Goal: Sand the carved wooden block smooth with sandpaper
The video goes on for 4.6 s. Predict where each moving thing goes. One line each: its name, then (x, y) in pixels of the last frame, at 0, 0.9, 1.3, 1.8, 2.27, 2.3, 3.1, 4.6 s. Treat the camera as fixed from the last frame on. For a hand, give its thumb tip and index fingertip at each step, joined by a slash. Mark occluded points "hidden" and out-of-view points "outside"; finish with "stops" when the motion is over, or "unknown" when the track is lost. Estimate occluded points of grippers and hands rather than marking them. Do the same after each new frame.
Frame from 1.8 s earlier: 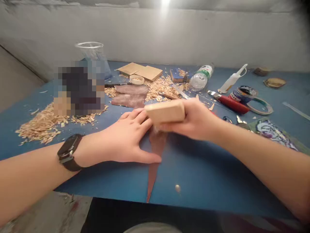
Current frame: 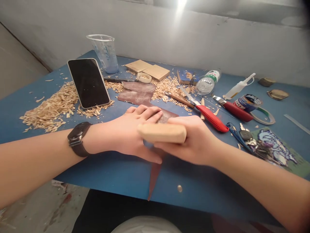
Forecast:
carved wooden block: (162, 134) (174, 114) (169, 136) (169, 141) (167, 138) (164, 142) (171, 131) (180, 117)
pointed reddish-brown sandpaper piece: (164, 118) (162, 137) (167, 119) (167, 122) (168, 118) (167, 122) (160, 150) (156, 112)
left hand: (160, 161)/(166, 119) (162, 161)/(164, 119) (161, 163)/(167, 121) (160, 161)/(168, 121) (161, 163)/(167, 121) (161, 163)/(167, 121) (157, 138)/(162, 124) (147, 186)/(168, 159)
right hand: (159, 137)/(161, 133) (161, 130)/(168, 127) (165, 140)/(168, 137) (166, 144)/(174, 143) (164, 141)/(163, 135) (163, 143)/(162, 137) (162, 145)/(171, 145) (171, 132)/(177, 122)

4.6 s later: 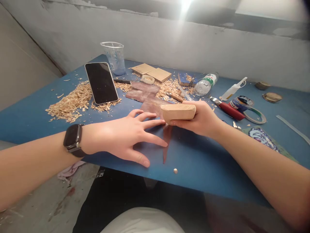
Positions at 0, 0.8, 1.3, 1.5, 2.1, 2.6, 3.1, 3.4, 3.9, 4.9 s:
carved wooden block: (178, 113) (174, 111) (173, 114) (170, 119) (170, 113) (170, 112) (169, 112) (166, 122) (167, 125) (170, 128)
pointed reddish-brown sandpaper piece: (157, 109) (154, 107) (152, 108) (158, 106) (150, 107) (150, 107) (149, 107) (159, 109) (160, 110) (161, 110)
right hand: (170, 125)/(175, 118) (166, 126)/(166, 117) (166, 129)/(168, 123) (166, 130)/(169, 124) (164, 126)/(168, 120) (164, 123)/(166, 118) (163, 123)/(164, 117) (162, 127)/(163, 121) (163, 130)/(164, 125) (166, 134)/(163, 126)

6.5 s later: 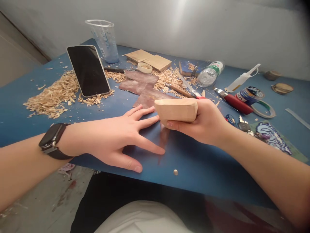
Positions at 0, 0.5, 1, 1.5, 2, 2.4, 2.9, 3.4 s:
carved wooden block: (176, 112) (171, 115) (170, 114) (169, 110) (171, 113) (175, 115) (173, 125) (176, 127)
pointed reddish-brown sandpaper piece: (150, 102) (153, 99) (149, 99) (146, 99) (150, 99) (153, 99) (167, 110) (169, 110)
right hand: (168, 124)/(167, 120) (162, 133)/(161, 128) (161, 132)/(161, 128) (159, 129)/(157, 122) (160, 133)/(157, 125) (165, 126)/(164, 119) (166, 137)/(175, 138) (166, 137)/(178, 139)

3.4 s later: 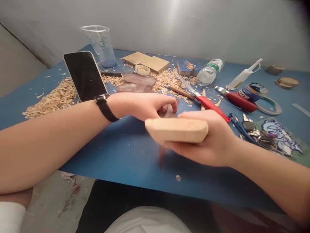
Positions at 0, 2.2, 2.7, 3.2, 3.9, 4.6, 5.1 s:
carved wooden block: (176, 131) (162, 141) (166, 153) (178, 119) (165, 148) (163, 152) (167, 119)
pointed reddish-brown sandpaper piece: (169, 112) (167, 117) (167, 121) (168, 120) (168, 119) (168, 120) (164, 142)
right hand: (167, 141)/(180, 144) (163, 145)/(170, 145) (166, 150)/(170, 149) (167, 136)/(175, 133) (165, 147)/(182, 148) (165, 150)/(177, 151) (166, 137)/(175, 136)

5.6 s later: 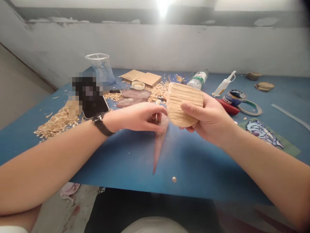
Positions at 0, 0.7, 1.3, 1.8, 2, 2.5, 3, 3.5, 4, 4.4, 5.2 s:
carved wooden block: (184, 105) (177, 109) (183, 115) (182, 121) (181, 125) (179, 122) (176, 134) (176, 127) (183, 104) (179, 108) (173, 136)
pointed reddish-brown sandpaper piece: (161, 133) (159, 134) (159, 134) (159, 134) (159, 134) (159, 134) (159, 134) (159, 134) (159, 134) (159, 134) (160, 140)
left hand: (164, 129)/(168, 117) (173, 109)/(157, 111) (170, 111)/(179, 100) (167, 115)/(188, 97) (169, 120)/(189, 99) (167, 117)/(178, 99) (163, 128)/(191, 111) (165, 124)/(179, 107) (162, 89)/(138, 104) (147, 69)/(152, 98) (154, 124)/(152, 124)
right hand: (177, 103)/(177, 99) (191, 94)/(165, 130) (172, 129)/(178, 133) (173, 145)/(181, 144) (178, 156)/(168, 135) (177, 146)/(165, 133) (184, 159)/(175, 150) (181, 150)/(175, 145) (175, 120)/(182, 126) (172, 124)/(183, 129) (175, 142)/(176, 139)

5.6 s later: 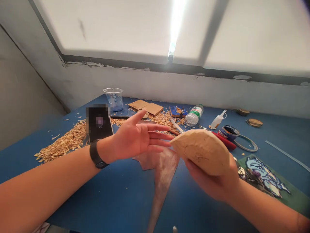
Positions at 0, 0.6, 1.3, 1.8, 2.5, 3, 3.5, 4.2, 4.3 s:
carved wooden block: (201, 151) (190, 137) (177, 166) stops
left hand: (149, 108)/(170, 131) (146, 108)/(176, 138) (159, 113)/(185, 129) unknown
right hand: (183, 162)/(194, 174) (183, 148)/(195, 163) (171, 156)/(175, 126) unknown

